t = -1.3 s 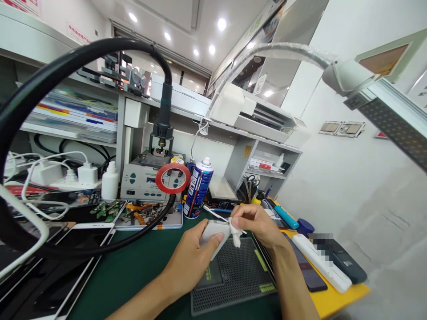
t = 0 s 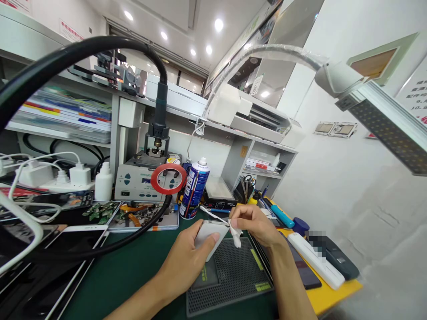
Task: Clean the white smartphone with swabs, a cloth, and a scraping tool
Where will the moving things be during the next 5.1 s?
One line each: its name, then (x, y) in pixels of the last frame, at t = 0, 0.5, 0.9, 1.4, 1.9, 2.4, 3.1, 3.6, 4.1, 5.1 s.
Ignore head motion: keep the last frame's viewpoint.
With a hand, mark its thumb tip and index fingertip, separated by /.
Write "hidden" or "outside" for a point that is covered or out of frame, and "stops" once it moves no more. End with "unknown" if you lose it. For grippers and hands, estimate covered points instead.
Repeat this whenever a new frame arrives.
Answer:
small white cloth: (236, 234) (235, 234) (236, 235) (234, 233) (230, 231) (234, 232) (235, 224) (233, 229) (219, 227) (231, 230)
right hand: (232, 223)/(235, 226) (231, 222)/(234, 226) (233, 223)/(235, 228) (231, 222)/(234, 226) (221, 223)/(227, 223) (228, 223)/(232, 225) (230, 216)/(230, 219) (222, 221)/(223, 223) (211, 219)/(211, 223) (225, 220)/(226, 226)

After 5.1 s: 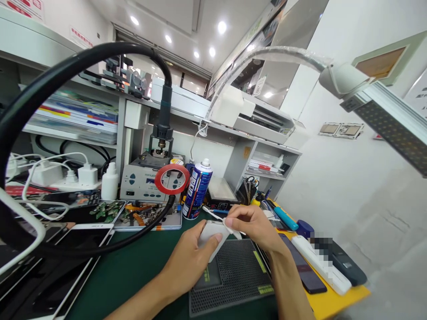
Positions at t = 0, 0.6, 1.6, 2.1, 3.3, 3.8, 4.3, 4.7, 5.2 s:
white smartphone: (213, 238) (213, 238) (221, 243) (221, 254) (209, 274) stops
small white cloth: (234, 231) (238, 232) (228, 229) (223, 227) hidden (209, 249) (206, 250) (210, 239) (202, 238)
left hand: (222, 232)/(222, 237) (221, 231)/(224, 228) (212, 246)/(231, 243) (216, 260)/(230, 258) (197, 236)/(205, 236) (193, 236)/(201, 235) (190, 241)/(199, 239) (197, 240)/(206, 228) (195, 238)/(197, 236)
right hand: (228, 221)/(229, 227) (234, 222)/(235, 228) (221, 222)/(218, 221) (215, 219)/(213, 224) (218, 236)/(217, 239) (213, 236)/(209, 233) (208, 243)/(207, 246) (212, 234)/(211, 235) (206, 227)/(204, 234)

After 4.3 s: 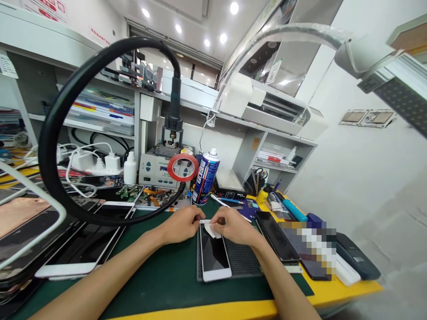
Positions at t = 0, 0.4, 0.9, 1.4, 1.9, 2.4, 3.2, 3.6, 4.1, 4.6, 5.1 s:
small white cloth: (212, 229) (215, 219) (208, 218) (208, 220) (206, 218) (204, 224) (207, 216) (209, 218) stops
left hand: (198, 222)/(206, 221) (204, 219)/(212, 210) (202, 218)/(203, 216) (201, 219)/(201, 216) (201, 209)/(199, 212) (203, 211)/(200, 214) (206, 215)/(211, 214) (203, 216)/(212, 214) (203, 214)/(210, 207) (207, 215)/(209, 213) (207, 215)/(207, 220)
right hand: (214, 224)/(213, 226) (217, 215)/(216, 217) (212, 210)/(210, 215) (216, 211)/(216, 214) (213, 220)/(212, 216) (202, 221)/(209, 228) (209, 215)/(206, 216) (212, 211)/(207, 214) (211, 214)/(210, 205) (209, 220)/(208, 211) (212, 215)/(212, 209)

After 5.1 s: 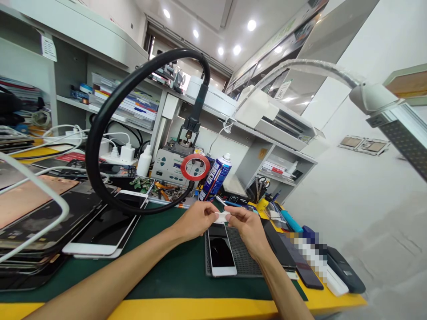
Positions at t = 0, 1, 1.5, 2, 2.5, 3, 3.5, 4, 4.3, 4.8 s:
small white cloth: (222, 217) (219, 235) hidden hidden hidden hidden hidden hidden hidden hidden
left hand: (220, 214)/(218, 219) (208, 212)/(208, 216) (208, 212)/(208, 217) (208, 212)/(208, 216) (209, 213)/(209, 218) (207, 207)/(206, 213) (210, 212)/(210, 219) stops
right hand: (226, 215)/(224, 210) (221, 235)/(220, 228) (203, 257)/(212, 230) (200, 275)/(211, 240) (200, 283)/(208, 244) (198, 251)/(206, 227) (203, 308)/(210, 258) (212, 237)/(215, 219) (212, 238)/(216, 218) (211, 309)/(219, 262)

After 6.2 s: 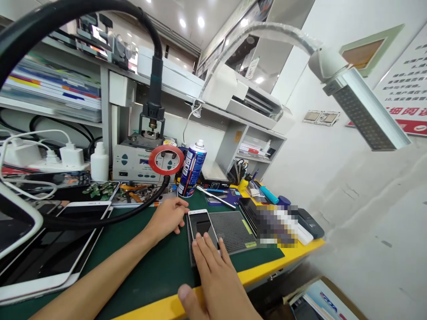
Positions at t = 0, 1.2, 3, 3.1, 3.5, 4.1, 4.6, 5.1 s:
white smartphone: (203, 233) (203, 233) (211, 228) (211, 222) (202, 207) (192, 203) (193, 201) (211, 199)
small white cloth: hidden hidden hidden (222, 232) (221, 218) (222, 208) (223, 207) hidden
left hand: (185, 208)/(188, 207) (183, 202)/(186, 205) (207, 212)/(199, 201) (205, 207)/(197, 199) (194, 198)/(188, 190) (186, 187)/(179, 180) (185, 186)/(180, 179) (200, 192)/(194, 181)
right hand: (182, 288)/(191, 242) (171, 238)/(182, 212) unknown

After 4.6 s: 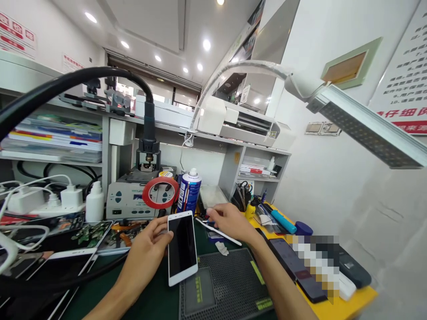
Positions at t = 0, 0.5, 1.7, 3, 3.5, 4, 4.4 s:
white smartphone: (181, 246) (200, 244) (205, 246) (203, 242) (202, 241) (204, 244) (206, 246)
left hand: (176, 226)/(173, 215) (191, 233)/(187, 217) (198, 245)/(202, 234) unknown
right hand: (210, 210)/(207, 221) (208, 206)/(195, 223) (209, 215)/(194, 222) (209, 213)/(194, 222) (210, 209)/(191, 223) (212, 206)/(192, 229) (212, 207)/(193, 231)

